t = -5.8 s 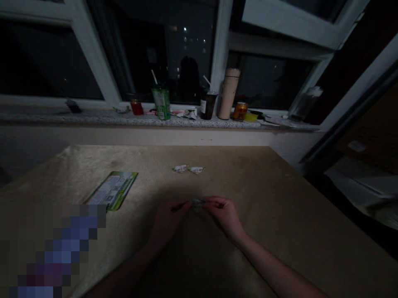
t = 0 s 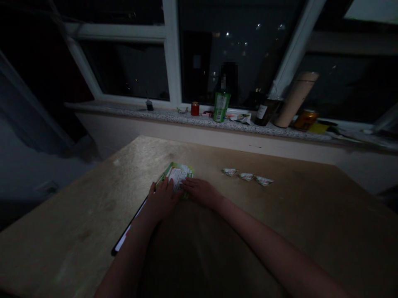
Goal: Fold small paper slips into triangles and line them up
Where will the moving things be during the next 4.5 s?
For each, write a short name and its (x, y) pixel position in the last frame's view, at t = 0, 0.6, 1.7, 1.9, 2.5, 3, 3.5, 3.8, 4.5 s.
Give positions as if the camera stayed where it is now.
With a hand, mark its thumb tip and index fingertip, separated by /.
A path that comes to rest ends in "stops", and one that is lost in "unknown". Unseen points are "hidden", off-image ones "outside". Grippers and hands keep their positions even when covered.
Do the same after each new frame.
green and white printed paper slip: (178, 180) (181, 181) (217, 194) (226, 198) (245, 215) (252, 223) (251, 218) (251, 213) (246, 205)
left hand: (179, 193)/(176, 185) (180, 191)/(173, 180) (212, 211)/(218, 198) (221, 217)/(226, 201) (236, 238)/(242, 218) (244, 252)/(248, 224) (238, 230)/(244, 222) (238, 230)/(244, 220) (232, 222)/(236, 203)
right hand: (188, 194)/(181, 187) (191, 191)/(181, 183) (230, 205)/(215, 196) (240, 212)/(223, 200) (262, 238)/(244, 216) (264, 257)/(252, 222) (265, 246)/(253, 223) (262, 227)/(259, 230) (256, 199)/(253, 201)

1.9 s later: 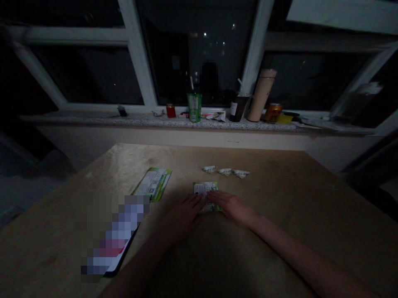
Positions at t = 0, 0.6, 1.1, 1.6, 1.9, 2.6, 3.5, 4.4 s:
green and white printed paper slip: (206, 196) (225, 210) (231, 216) (230, 212) (230, 207) (226, 200) stops
left hand: (204, 216)/(208, 200) (218, 234)/(224, 213) (226, 246)/(229, 218) (219, 226)/(226, 217) (220, 226)/(226, 215) (213, 219)/(217, 199) (230, 239)/(232, 209) (231, 238)/(232, 211)
right hand: (222, 208)/(205, 199) (242, 230)/(225, 211) (244, 247)/(231, 216) (243, 237)/(232, 217) (240, 219)/(239, 222) (235, 193)/(234, 195) (235, 196)/(233, 196) (235, 197)/(232, 197)

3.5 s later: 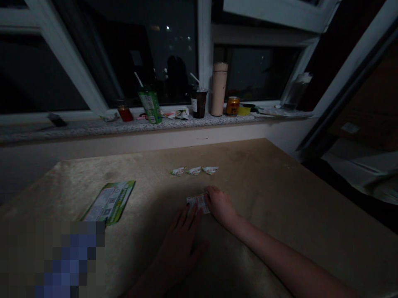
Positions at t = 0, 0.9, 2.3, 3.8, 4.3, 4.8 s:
left hand: (205, 242)/(203, 211) (205, 242)/(204, 212) (211, 251)/(204, 213) (209, 252)/(204, 215) stops
right hand: (208, 195)/(207, 196) (207, 197)/(206, 197) (213, 233)/(204, 213) (215, 225)/(207, 207) (215, 226)/(208, 206) (215, 226)/(210, 201)

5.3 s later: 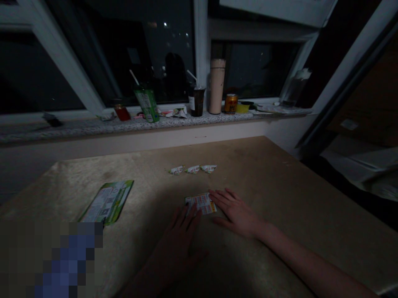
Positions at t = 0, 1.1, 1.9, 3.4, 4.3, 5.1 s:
left hand: (205, 251)/(202, 214) (213, 257)/(208, 216) (214, 256)/(209, 216) (196, 249)/(196, 216) (203, 252)/(203, 216) (203, 255)/(202, 216)
right hand: (214, 222)/(209, 197) (214, 209)/(208, 197) (219, 231)/(209, 214) (215, 236)/(203, 218) (214, 242)/(202, 214) (217, 230)/(208, 214)

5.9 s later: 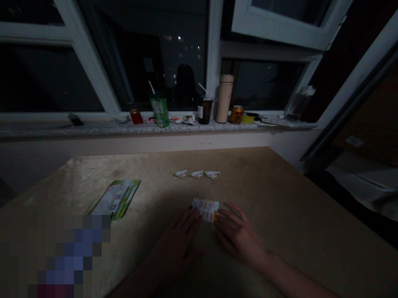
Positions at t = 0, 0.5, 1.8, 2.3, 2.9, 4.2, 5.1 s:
green and white printed paper slip: (205, 210) (204, 216) (202, 219) (202, 218) (203, 217) stops
left hand: (201, 252)/(204, 220) (199, 241)/(200, 215) (194, 230)/(198, 226) (199, 238)/(199, 230) (197, 220)/(195, 213) (196, 232)/(200, 224) (209, 258)/(206, 221)
right hand: (218, 234)/(211, 225) (214, 259)/(199, 245) (209, 241)/(206, 229) (209, 234)/(205, 230) (207, 216)/(208, 218) (206, 208)/(206, 211) (207, 208)/(206, 210)

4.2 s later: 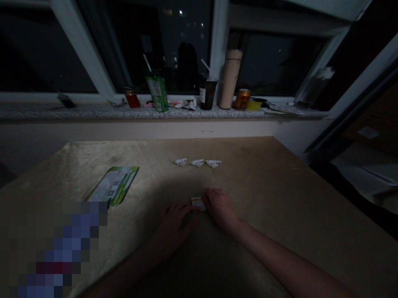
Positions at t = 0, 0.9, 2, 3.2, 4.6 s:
left hand: (194, 219)/(199, 212) (207, 244)/(205, 209) (209, 246)/(204, 209) (206, 250)/(206, 208) (203, 251)/(207, 208)
right hand: (205, 197)/(205, 199) (206, 196)/(205, 198) (205, 196)/(204, 197) (212, 221)/(202, 210) (212, 227)/(202, 212)

